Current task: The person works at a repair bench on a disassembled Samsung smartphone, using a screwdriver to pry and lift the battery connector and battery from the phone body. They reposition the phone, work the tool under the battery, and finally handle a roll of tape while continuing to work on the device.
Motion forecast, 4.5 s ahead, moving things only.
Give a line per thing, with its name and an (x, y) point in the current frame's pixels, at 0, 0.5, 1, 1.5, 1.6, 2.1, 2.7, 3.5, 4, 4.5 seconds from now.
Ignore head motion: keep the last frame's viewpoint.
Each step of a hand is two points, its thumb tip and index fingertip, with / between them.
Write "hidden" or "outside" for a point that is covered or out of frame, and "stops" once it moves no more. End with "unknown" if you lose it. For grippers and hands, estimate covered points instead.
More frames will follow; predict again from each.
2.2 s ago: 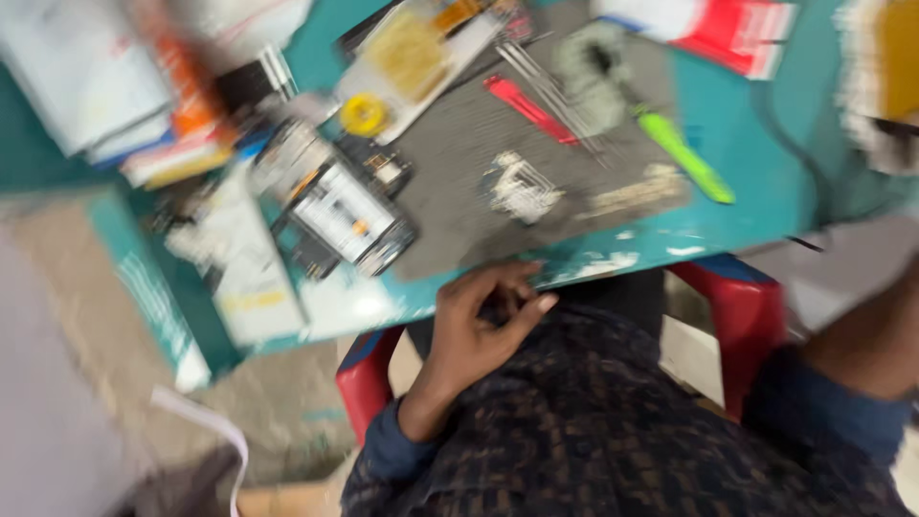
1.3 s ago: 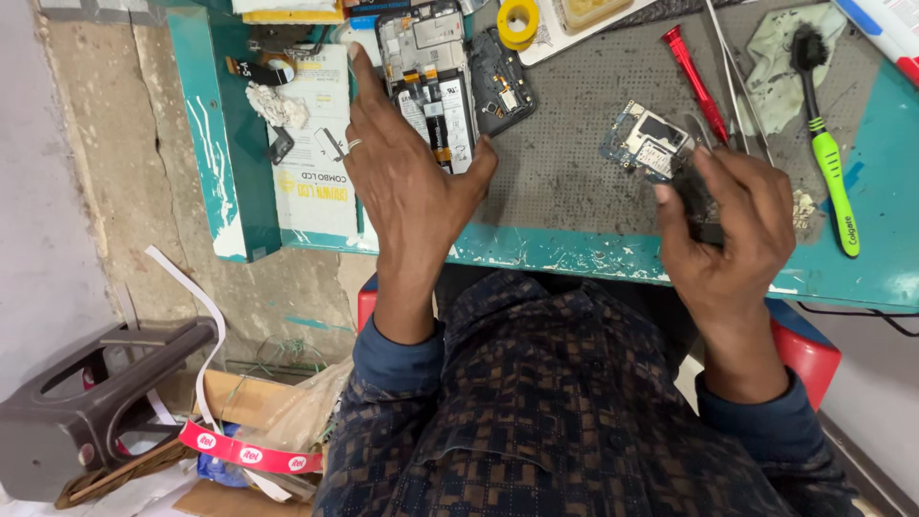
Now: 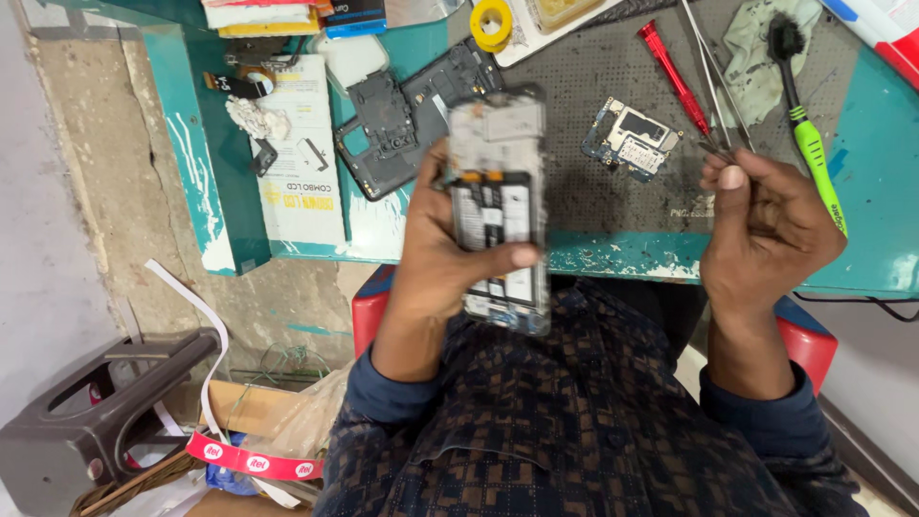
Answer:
opened Samsung phone body with battery: (500, 213) (519, 213) (559, 232) (570, 245) (570, 245) (566, 233) (551, 234) (567, 250) stops
thin metal scalpel blade: (715, 149) (702, 165) (652, 208) (591, 189) (596, 199) (607, 211) (652, 263) (613, 296) stops
left hand: (533, 246)/(463, 140) (531, 227)/(486, 150) (559, 249)/(547, 192) (573, 264)/(559, 213) (573, 264)/(560, 209) (571, 251)/(551, 210) (566, 259)/(527, 224) (582, 277)/(540, 243) stops
right hand: (734, 170)/(744, 156) (719, 179)/(731, 172) (679, 216)/(673, 207) (586, 260)/(592, 219) (586, 266)/(598, 230) (591, 269)/(610, 235) (664, 276)/(670, 271) (642, 327)/(628, 316) (649, 322)/(628, 315) (656, 316)/(630, 310)

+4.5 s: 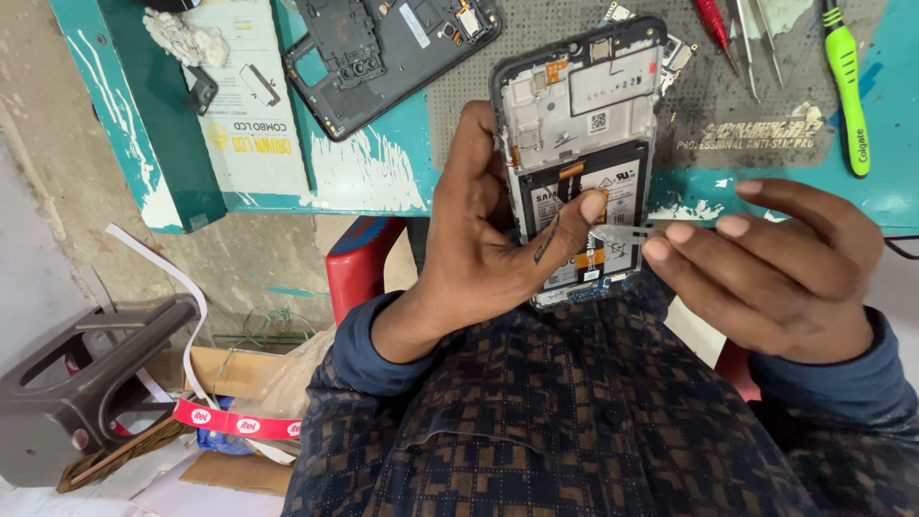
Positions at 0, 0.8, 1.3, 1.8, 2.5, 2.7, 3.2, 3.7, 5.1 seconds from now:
opened Samsung phone body with battery: (580, 162) (597, 169) (619, 178) (602, 166) (587, 161) (590, 168) (588, 169) (577, 168) (458, 161)
thin metal scalpel blade: (623, 233) (751, 146) (626, 144) (631, 184) (637, 228) (622, 218) (618, 222) (598, 208) hidden
left hand: (595, 200)/(542, 153) (599, 208)/(571, 130) (611, 221)/(593, 147) (595, 203)/(579, 136) (582, 190)/(563, 121) (583, 196)/(568, 127) (583, 198)/(566, 126) (574, 194)/(554, 120) (459, 174)/(440, 114)
right hand: (679, 260)/(650, 253) (764, 174)/(797, 168) (629, 200)/(642, 169) (612, 238)/(623, 196) (667, 230)/(657, 232) (650, 228)/(635, 224) (655, 227)/(635, 227) (637, 223)/(623, 207) unknown

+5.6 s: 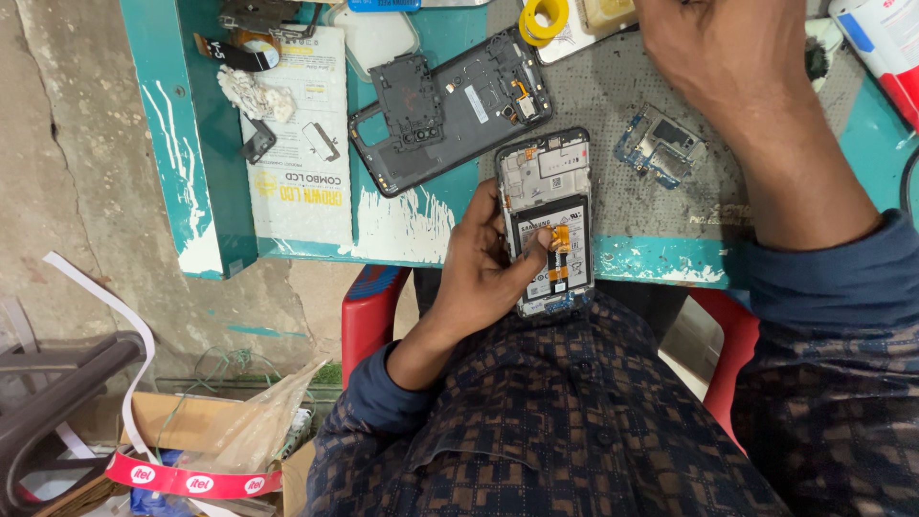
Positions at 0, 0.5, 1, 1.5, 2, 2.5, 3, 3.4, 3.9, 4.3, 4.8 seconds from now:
opened Samsung phone body with battery: (547, 223) (549, 227) (595, 234) (617, 238) (621, 231) (620, 226) (614, 221) (616, 223) (598, 237) (580, 229) (597, 212)
thin metal scalpel blade: hidden hidden (649, 288) (646, 289) (649, 288) (678, 280) (654, 287) (675, 270) (699, 168) (721, 77) (643, 291)
left hand: (549, 233)/(535, 187) (550, 237)/(537, 187) (592, 259)/(566, 195) (617, 267)/(590, 209) (622, 260)/(593, 205) (621, 254)/(587, 197) (616, 251)/(583, 199) (618, 254)/(584, 203) (598, 256)/(569, 204) (579, 251)/(546, 195) (597, 247)/(551, 199)

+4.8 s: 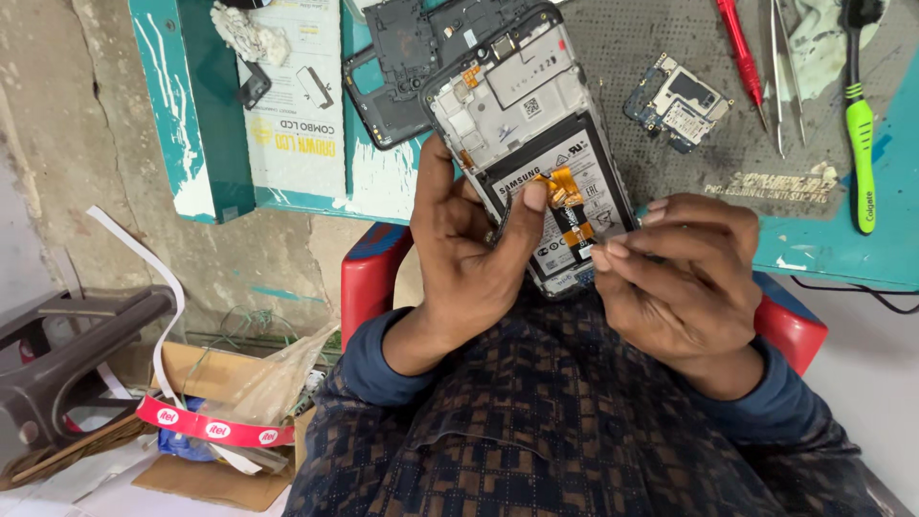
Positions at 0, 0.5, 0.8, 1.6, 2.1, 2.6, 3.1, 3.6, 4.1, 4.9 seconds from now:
opened Samsung phone body with battery: (537, 151) (536, 151) (530, 153) (533, 153) (534, 155) (524, 168) (515, 160) (522, 146) (519, 147) (527, 152)
thin metal scalpel blade: (589, 244) (587, 240) (615, 218) (584, 226) (620, 213) (609, 212) (598, 211) (587, 211) (578, 207) (582, 199)
left hand: (535, 190)/(489, 135) (537, 188)/(491, 134) (532, 191)/(487, 134) (539, 191)/(493, 137) (538, 193)/(492, 139) (518, 194)/(473, 138) (511, 188)/(464, 131) (526, 186)/(468, 132) (534, 197)/(466, 148) (533, 194)/(479, 144)
right hand: (593, 243)/(611, 251) (593, 229)/(610, 239) (604, 222)/(625, 231) (594, 235)/(604, 236) (617, 217)/(638, 220) (680, 17)/outside outside (611, 225)/(630, 221) (593, 222)/(612, 216) (606, 209)/(622, 189)

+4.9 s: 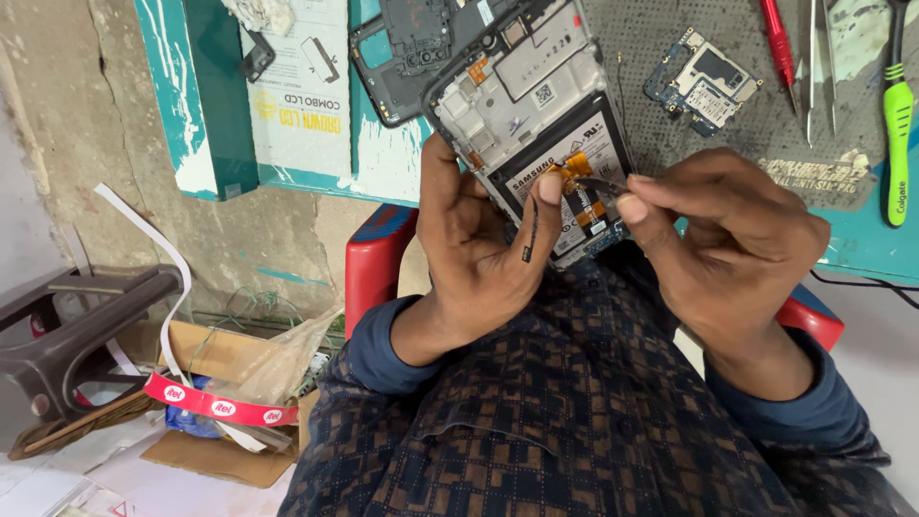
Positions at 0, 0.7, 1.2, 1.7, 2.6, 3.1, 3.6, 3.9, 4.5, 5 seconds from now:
opened Samsung phone body with battery: (544, 134) (539, 132) (535, 134) (491, 151) (490, 153) (517, 160) (566, 159) (584, 159) (570, 157) (570, 157)
thin metal scalpel blade: (602, 187) (613, 190) (601, 201) outside (800, 62) hidden hidden hidden hidden (786, 104)
yellow-handled soldering iron: hidden hidden hidden hidden hidden hidden hidden (864, 275) (548, 237) (568, 240)
left hand: (549, 180)/(492, 124) (547, 178)/(487, 119) (540, 177)/(478, 117) (491, 175)/(441, 115) (502, 168)/(449, 96) (545, 173)/(539, 157) (591, 171)/(569, 93) (608, 166)/(575, 98) (580, 258)/(603, 250) (593, 272)/(617, 259)
right hand: (628, 198)/(647, 177) (640, 200)/(652, 178) (640, 202)/(651, 183) outside (826, 68)/(828, 69) outside outside (866, 300)/(896, 308) (633, 283)/(658, 259) (801, 133)/(818, 126)

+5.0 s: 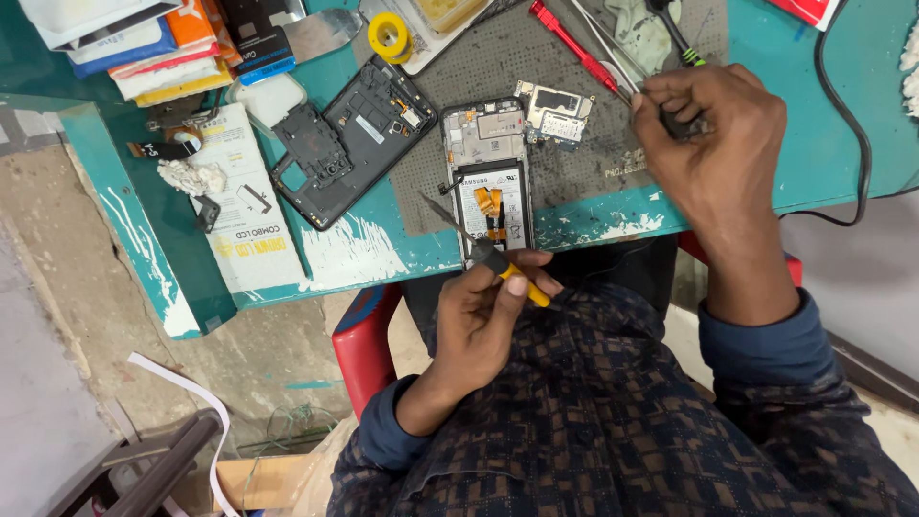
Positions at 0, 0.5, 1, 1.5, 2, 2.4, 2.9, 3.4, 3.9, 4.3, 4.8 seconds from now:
thin metal scalpel blade: (626, 86) (620, 88) (609, 89) (629, 125) (649, 162) (665, 192) (673, 181) (673, 190) (667, 227) (647, 249) (630, 243)
yellow-handled soldering iron: (491, 257) (502, 260) (534, 265) (540, 271) (594, 282) (590, 282) (588, 277) (582, 278) (573, 293) stops
left hand: (520, 278)/(543, 259) (528, 283)/(550, 264) (554, 295)/(575, 282) (562, 303)/(581, 284) (594, 313)/(614, 316) (587, 310)/(607, 311) (590, 306)/(593, 292) (579, 306)/(576, 287) (569, 314)/(568, 316) (570, 322)/(571, 315) (573, 320)/(573, 306)
right hand: (647, 103)/(654, 94) (654, 124)/(657, 109) (641, 123)/(647, 117) (636, 136)/(640, 115) (701, 202)/(694, 190) (674, 213)/(682, 203) (679, 202)/(703, 193) (678, 206)/(690, 193) (677, 240)/(684, 226) (660, 263)/(665, 248) (652, 256)/(646, 241)

